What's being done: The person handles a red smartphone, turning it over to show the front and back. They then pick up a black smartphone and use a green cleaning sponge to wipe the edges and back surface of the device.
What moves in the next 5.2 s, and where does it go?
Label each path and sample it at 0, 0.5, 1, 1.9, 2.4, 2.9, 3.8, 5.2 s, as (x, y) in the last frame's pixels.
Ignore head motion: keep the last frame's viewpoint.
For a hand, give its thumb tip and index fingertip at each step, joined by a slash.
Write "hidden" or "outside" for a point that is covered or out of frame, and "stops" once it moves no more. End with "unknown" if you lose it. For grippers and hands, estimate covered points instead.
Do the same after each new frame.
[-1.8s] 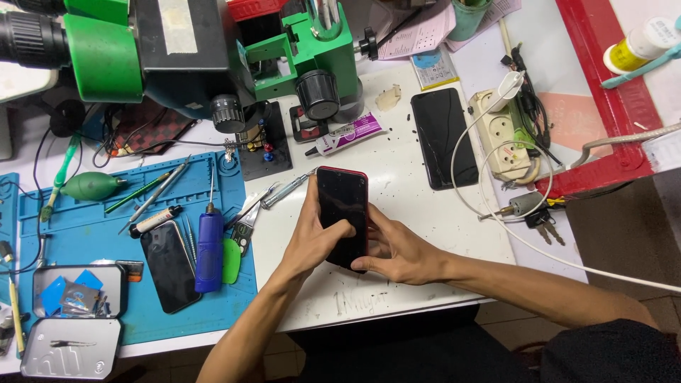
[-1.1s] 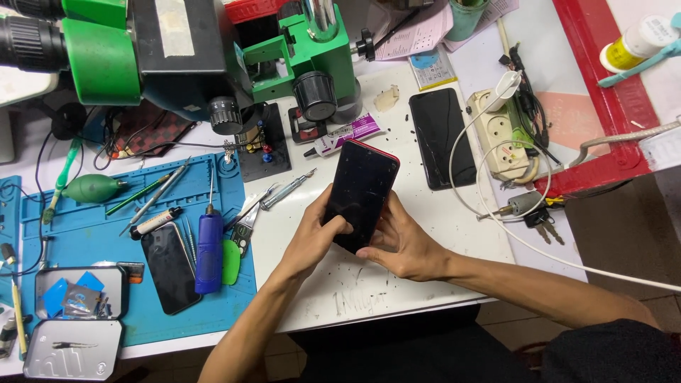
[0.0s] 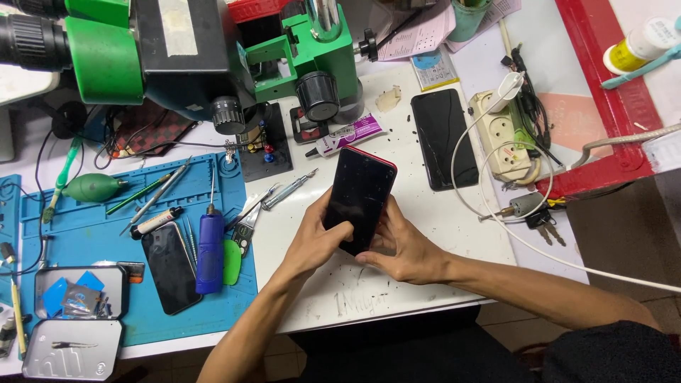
left hand: (350, 233)/(358, 212) (348, 233)/(360, 209) (346, 234)/(362, 204) (341, 224)/(359, 198) (340, 224)/(357, 200) (350, 241)/(365, 203) (353, 240)/(362, 201) (357, 244)/(355, 207)

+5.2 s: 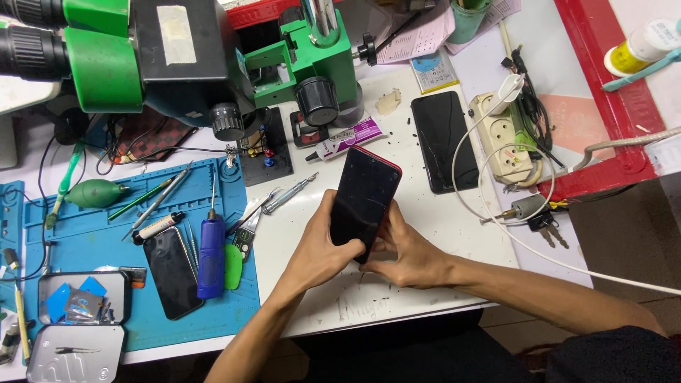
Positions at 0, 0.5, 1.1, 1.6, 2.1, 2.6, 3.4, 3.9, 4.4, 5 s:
red smartphone: (364, 204) (363, 205) (361, 205) (362, 206) (361, 206) (360, 208) (360, 206) (360, 207) (378, 187) (372, 187)
left hand: (357, 248)/(354, 211) (357, 247)/(355, 214) (357, 248)/(356, 215) (356, 249)/(353, 215) (358, 251)/(354, 215) (355, 245)/(354, 213) (356, 240)/(355, 214) (356, 239)/(354, 213) (339, 210)/(333, 174) (374, 228)/(333, 168)
right hand: (361, 268)/(361, 191) (362, 269)/(358, 198) (364, 267)/(357, 201) (362, 266)/(355, 201) (360, 268)/(355, 202) (359, 270)/(355, 202) (358, 270)/(355, 200) (357, 269)/(355, 198) (363, 257)/(376, 178) (366, 259)/(375, 171)

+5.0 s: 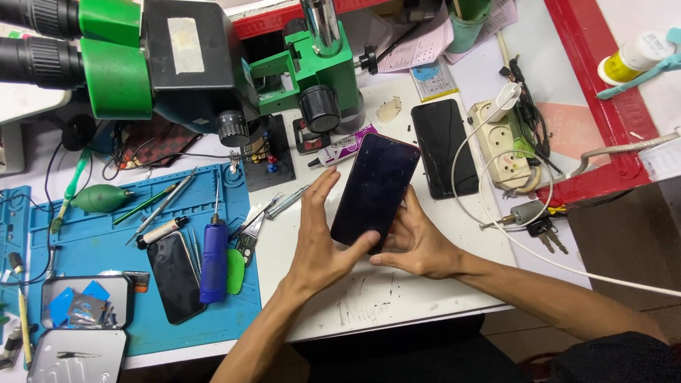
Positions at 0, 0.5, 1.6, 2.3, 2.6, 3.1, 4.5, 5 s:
red smartphone: (375, 191) (355, 207) (377, 202) (376, 200) (377, 201) (384, 198) (451, 147) (451, 147)
black smartphone: (446, 149) (446, 149) (446, 149) (446, 149) (446, 149) (444, 146) (417, 188) (370, 207)
left hand: (376, 232)/(337, 173) (340, 205)/(330, 184) (355, 199)/(347, 188) (365, 185)/(345, 189) (368, 204)/(349, 188) (382, 253)/(376, 200) (380, 184)/(368, 205) (322, 193)/(343, 203)
right hand: (368, 263)/(377, 176) (373, 272)/(357, 192) (390, 208)/(395, 194) (390, 205)/(397, 197) (405, 192)/(413, 191) (433, 184)/(471, 126) (424, 189)/(400, 171) (375, 201)/(358, 187)

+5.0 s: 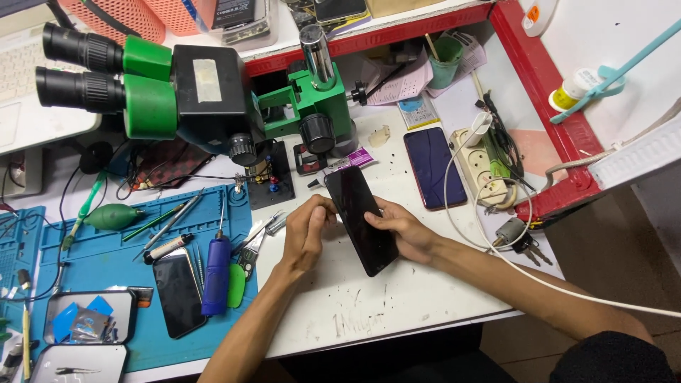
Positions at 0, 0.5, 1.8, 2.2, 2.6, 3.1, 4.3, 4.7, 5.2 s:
black smartphone: (362, 219) (378, 219) (369, 238) (368, 239) (370, 242) (371, 242) (394, 211) stops
thin metal pry blade: (251, 252) (251, 252) (251, 252) (251, 252) (235, 236) hidden (367, 238) (375, 238) (378, 244)
left hand: (318, 205)/(337, 216) (318, 207)/(314, 216) (254, 253)/(253, 246) (244, 255)/(233, 252) (245, 264)/(232, 242) (238, 274)/(237, 231) (363, 236)/(354, 248) (381, 240)/(381, 247) (389, 247)/(386, 260)
right hand: (366, 214)/(352, 203) (376, 202)/(363, 209) (370, 232)/(354, 245) (364, 233)/(355, 241) (364, 238)/(354, 243) (364, 238)/(354, 241) (387, 205)/(378, 198) (384, 200)/(382, 192) (383, 202)/(382, 192)

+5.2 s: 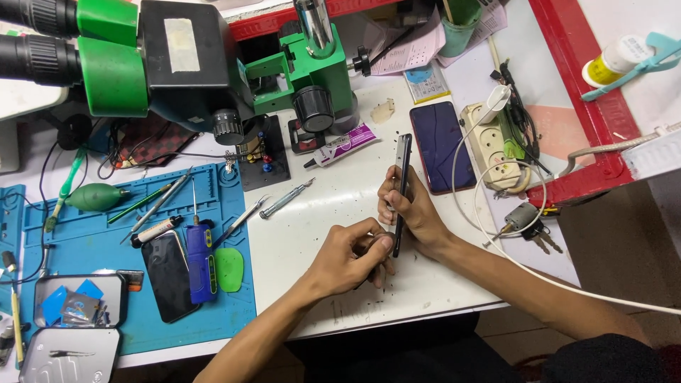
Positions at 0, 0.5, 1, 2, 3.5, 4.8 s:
black smartphone: (402, 196) (405, 192) (396, 198) (397, 206) (371, 226) (392, 250)
thin metal pry blade: (381, 240) hidden hidden hidden (342, 229) (337, 221)
left hand: (393, 240)/(389, 254) (387, 239)/(388, 249) (390, 238)/(390, 259) (389, 234)/(391, 253) (340, 210)/(353, 229) (334, 219)/(331, 239)
right hand: (387, 189)/(385, 176) (385, 193)/(405, 169) (380, 195)/(389, 173) (407, 178)/(381, 181) (373, 212)/(361, 201) (361, 236)/(334, 214)

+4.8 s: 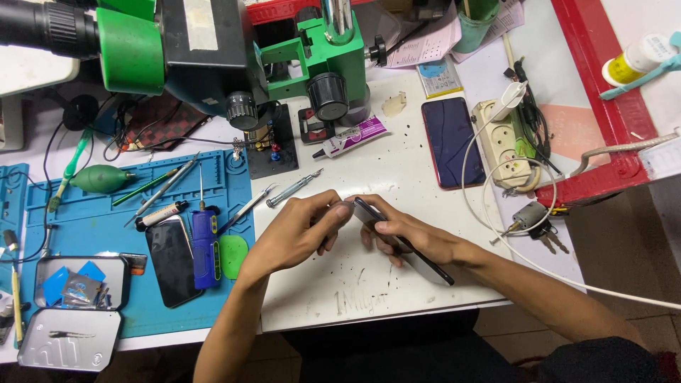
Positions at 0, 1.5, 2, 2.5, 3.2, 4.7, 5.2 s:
thin metal pry blade: (349, 210) hidden hidden hidden hidden (283, 241) (283, 241)
flat green plastic pick: (233, 256) (233, 256) (233, 256) (233, 256) (233, 256) (230, 259) (228, 276)
left hand: (346, 208)/(342, 228) (336, 214)/(340, 222) (340, 214)/(342, 218) (335, 217)/(342, 221) (333, 214)/(341, 216) (238, 275)/(233, 241) (235, 278)/(222, 251)
right hand: (374, 225)/(345, 204) (370, 220)/(374, 262) (365, 215)/(389, 261) (367, 220)/(375, 267) (366, 217)/(372, 264) (374, 228)/(343, 203) (382, 218)/(352, 189)

